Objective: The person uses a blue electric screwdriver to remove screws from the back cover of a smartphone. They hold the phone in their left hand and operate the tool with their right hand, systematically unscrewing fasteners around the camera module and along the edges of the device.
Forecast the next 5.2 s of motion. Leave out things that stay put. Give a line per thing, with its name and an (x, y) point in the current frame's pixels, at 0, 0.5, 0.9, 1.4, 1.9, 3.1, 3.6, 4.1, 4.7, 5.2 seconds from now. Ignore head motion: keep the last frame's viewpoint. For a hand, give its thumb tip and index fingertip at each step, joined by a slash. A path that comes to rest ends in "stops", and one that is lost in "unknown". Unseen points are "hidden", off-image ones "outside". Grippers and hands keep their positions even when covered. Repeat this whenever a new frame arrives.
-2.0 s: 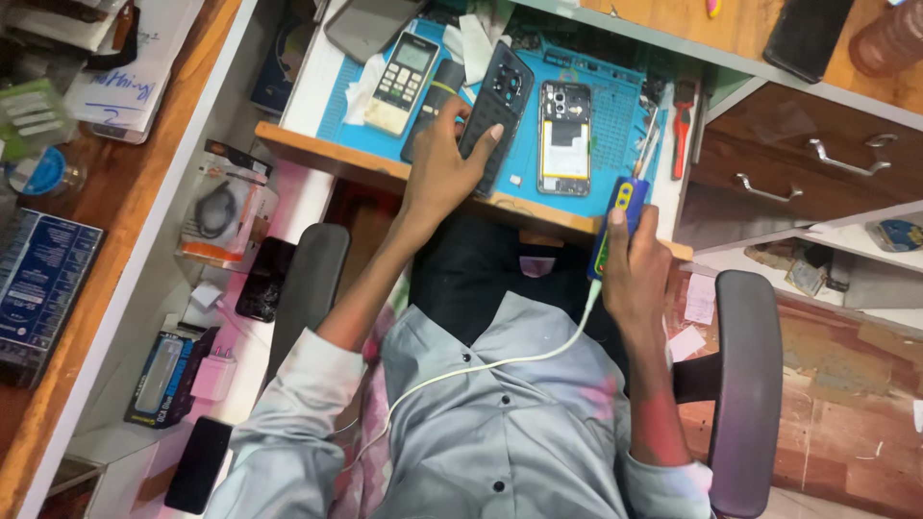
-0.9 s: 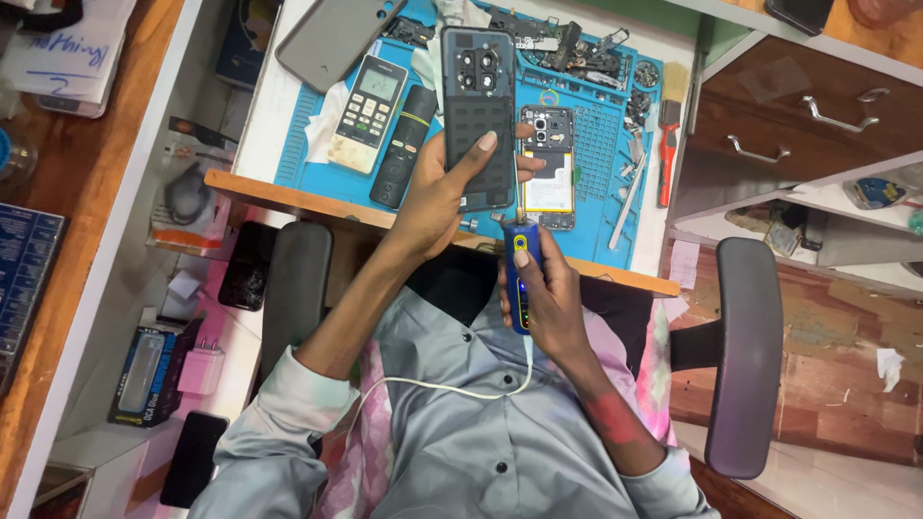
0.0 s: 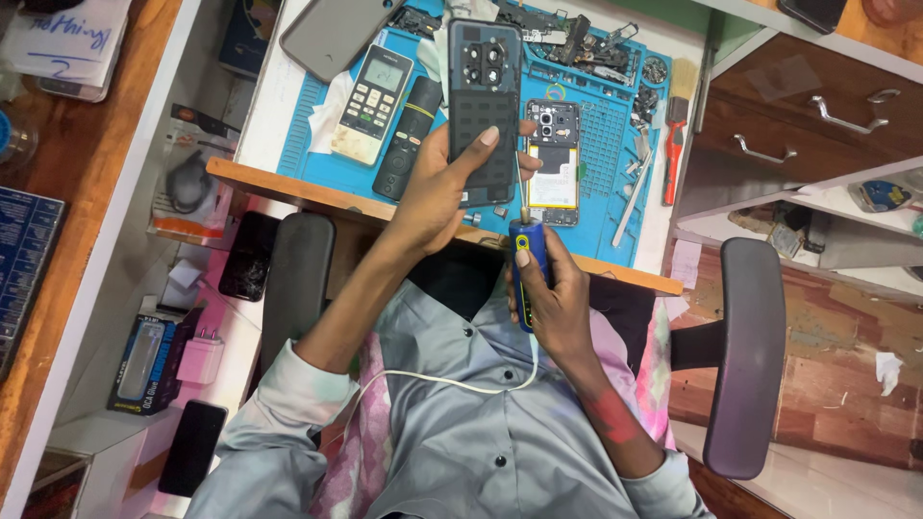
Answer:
dark phone back cover: (485, 112) (488, 121) (470, 133) (461, 138) (462, 140) (469, 145) (466, 143) (445, 132) (476, 147) (477, 148)
blue corded electric screwdriver: (528, 272) (545, 267) (524, 275) (522, 276) (525, 272) (534, 266) (540, 265) (559, 255) (542, 268) (543, 264)
left hand: (494, 129)/(517, 119) (497, 140)/(516, 121) (492, 161)/(507, 122) (503, 172)/(499, 123) (508, 167)/(500, 121) (508, 176)/(505, 138) (506, 173)/(501, 137) (489, 164)/(479, 123) (504, 182)/(516, 115) (507, 178)/(519, 122)
right hand: (519, 250)/(515, 229) (538, 239)/(531, 227) (510, 258)/(508, 225) (508, 259)/(514, 224) (510, 256)/(522, 219) (514, 251)/(533, 214) (518, 253)/(534, 216) (537, 243)/(547, 213) (526, 254)/(526, 224) (525, 249)/(534, 216)

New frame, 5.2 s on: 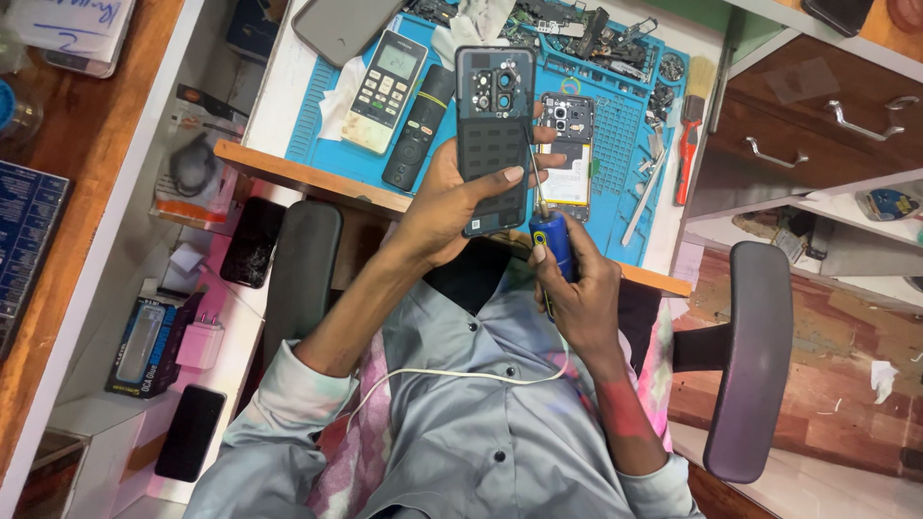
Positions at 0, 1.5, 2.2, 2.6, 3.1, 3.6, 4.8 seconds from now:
dark phone back cover: (493, 140) (479, 149) (488, 153) (486, 151) (487, 154) (491, 156) (499, 160)
left hand: (523, 171)/(537, 114) (516, 163)/(518, 137) (525, 168)/(528, 140) (522, 167)/(525, 137) (523, 168)/(527, 138) (523, 171)/(529, 145) (530, 177)/(537, 146)

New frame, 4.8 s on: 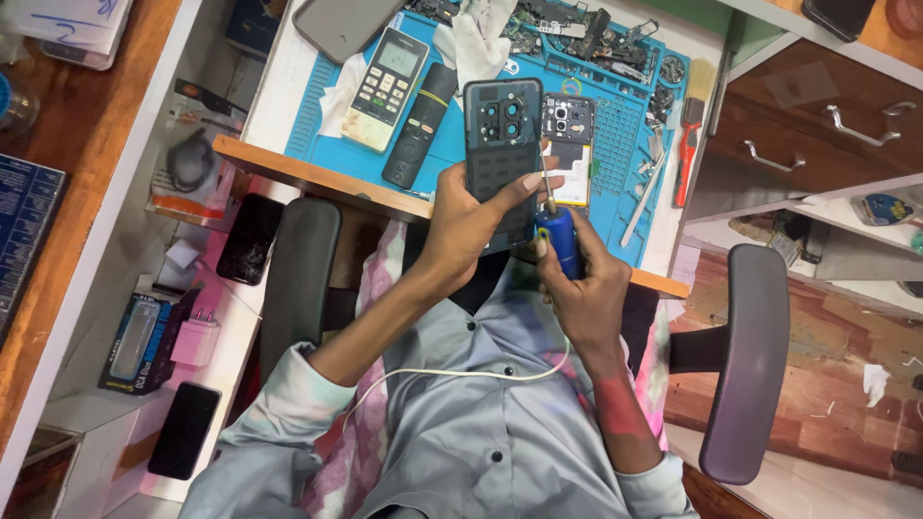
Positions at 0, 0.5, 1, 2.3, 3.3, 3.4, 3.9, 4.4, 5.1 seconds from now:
dark phone back cover: (503, 164) (499, 188) (488, 186) (505, 165) (488, 183) (487, 180) (484, 179) (497, 191) (495, 189)
blue corded electric screwdriver: (558, 255) (554, 277) (546, 267) (556, 286) (544, 272) (543, 269) (543, 267) (554, 266) (551, 266)
left hand: (534, 182)/(541, 151) (520, 160)/(539, 119) (523, 171)/(530, 134) (522, 168)/(515, 73) (526, 165)/(486, 99) (524, 161)/(485, 93) (519, 157)/(478, 96) (534, 177)/(531, 154) (527, 170)/(527, 139)
right hand: (540, 242)/(554, 206) (539, 261)/(540, 222) (530, 257)/(532, 221) (548, 256)/(536, 217) (526, 261)/(533, 220) (526, 260)/(533, 218) (522, 260)/(537, 216) (535, 262)/(548, 214) (531, 262)/(547, 216)

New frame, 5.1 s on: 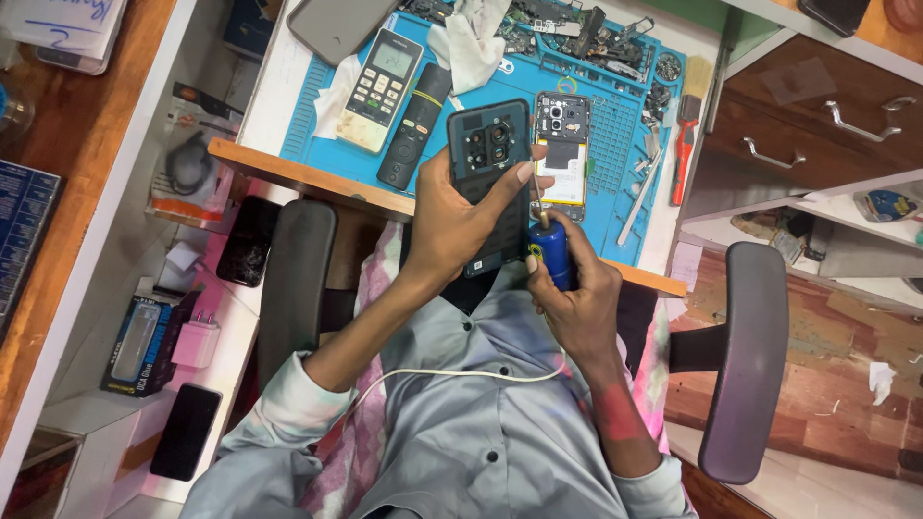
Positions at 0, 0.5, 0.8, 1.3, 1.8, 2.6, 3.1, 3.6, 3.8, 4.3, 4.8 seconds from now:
dark phone back cover: (492, 187) (492, 192) (499, 196) (486, 191) (510, 200) (509, 199) (441, 71) (741, 33) (753, 57) (737, 82) (555, 179)
blue corded electric screwdriver: (549, 264) (548, 262) (556, 262) (597, 254) (561, 298) (556, 324) (553, 341) (587, 319) (588, 320) (644, 291) (600, 296)
left hand: (524, 168)/(524, 137) (528, 173)/(529, 155) (536, 178)/(533, 160) (523, 166)/(514, 131) (558, 191)/(565, 148) (549, 205)/(551, 172) (481, 49)/(493, 29) (716, 89)/(721, 72) (740, 106)/(716, 100) (717, 119)/(797, 61) (576, 95)/(635, 88)
right hand: (530, 260)/(546, 214) (529, 258)/(547, 209) (539, 259)/(556, 208) (575, 237)/(593, 196) (573, 232)/(550, 247) (540, 264)/(542, 257) (551, 275)/(532, 298) (625, 250)/(594, 268) (629, 251)/(595, 268) (729, 278)/(692, 209) (587, 283)/(636, 199)

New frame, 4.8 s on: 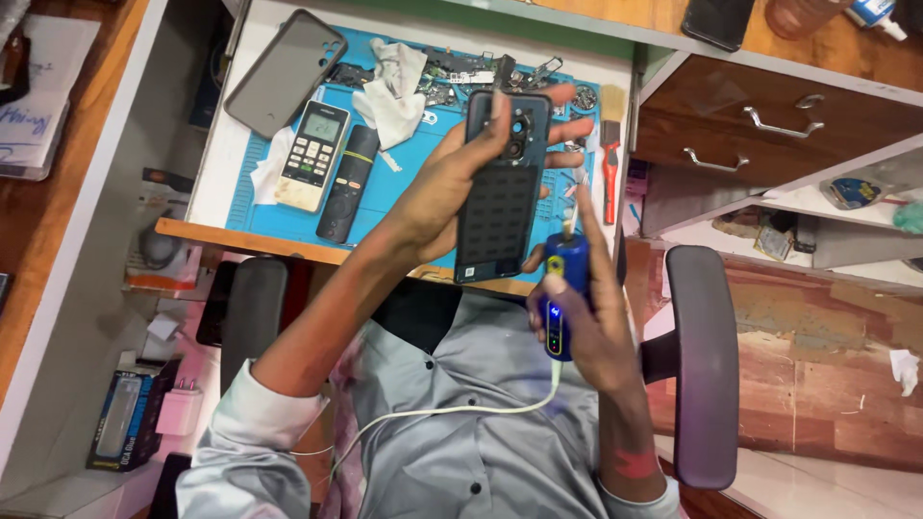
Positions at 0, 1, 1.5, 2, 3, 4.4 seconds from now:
dark phone back cover: (500, 185) (490, 198) (478, 199) (490, 204) (489, 208) (502, 214)
blue corded electric screwdriver: (562, 293) (541, 288) (586, 271) (538, 284) (544, 282) (548, 266)
left hand: (504, 104)/(567, 93) (484, 114)/(542, 116) (474, 107)/(534, 109) (535, 166)/(544, 131) (532, 161)/(543, 128) (543, 172)/(552, 144)
right hand: (547, 281)/(587, 196) (523, 268)/(529, 221) (570, 241)/(585, 196) (518, 263)/(528, 219) (522, 264)/(532, 217) (525, 253)/(548, 204)

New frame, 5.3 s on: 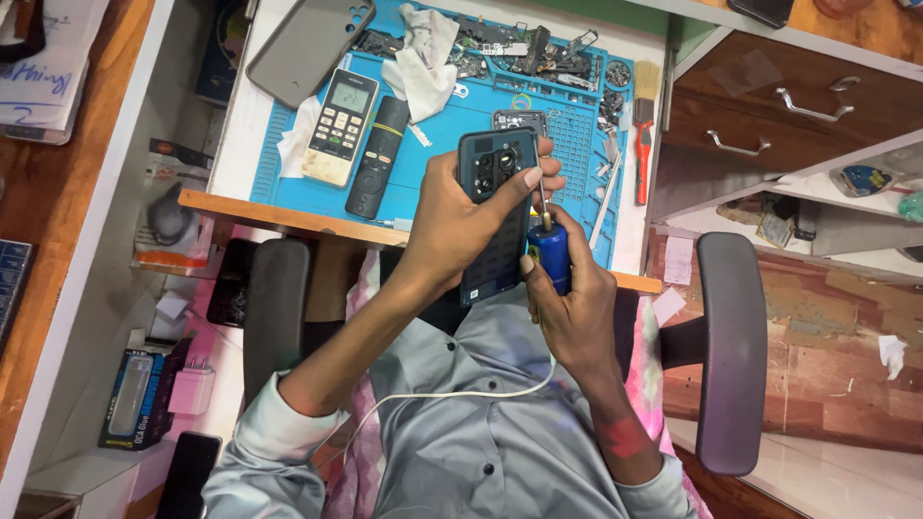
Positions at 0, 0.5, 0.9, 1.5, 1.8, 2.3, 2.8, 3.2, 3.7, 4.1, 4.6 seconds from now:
dark phone back cover: (496, 216) (482, 215) (457, 244) (461, 149) (413, 118) (393, 118) (391, 117) (386, 117) (376, 120) (368, 121) (360, 126)
blue corded electric screwdriver: (548, 268) (570, 264) (613, 257) (562, 264) (491, 336) (483, 338) (487, 340) (489, 338) (486, 342) stops
left hand: (537, 174)/(545, 147) (528, 182)/(535, 165) (512, 185)/(517, 112) (533, 177)/(532, 91) (383, 82)/(489, 54) (372, 82)/(475, 87) (373, 83)/(472, 93) (369, 85)/(468, 95) (348, 90)/(456, 80) (346, 94)/(455, 90) (335, 106)/(449, 93)
right hand: (524, 257)/(545, 206) (539, 257)/(562, 204) (584, 233)/(604, 190) (544, 228)/(566, 201) (467, 328)/(456, 279) (456, 328)/(447, 299) (459, 331)/(448, 305) (461, 331)/(450, 304) (460, 333)/(444, 304) (459, 339)/(445, 311) (459, 343)/(443, 313)

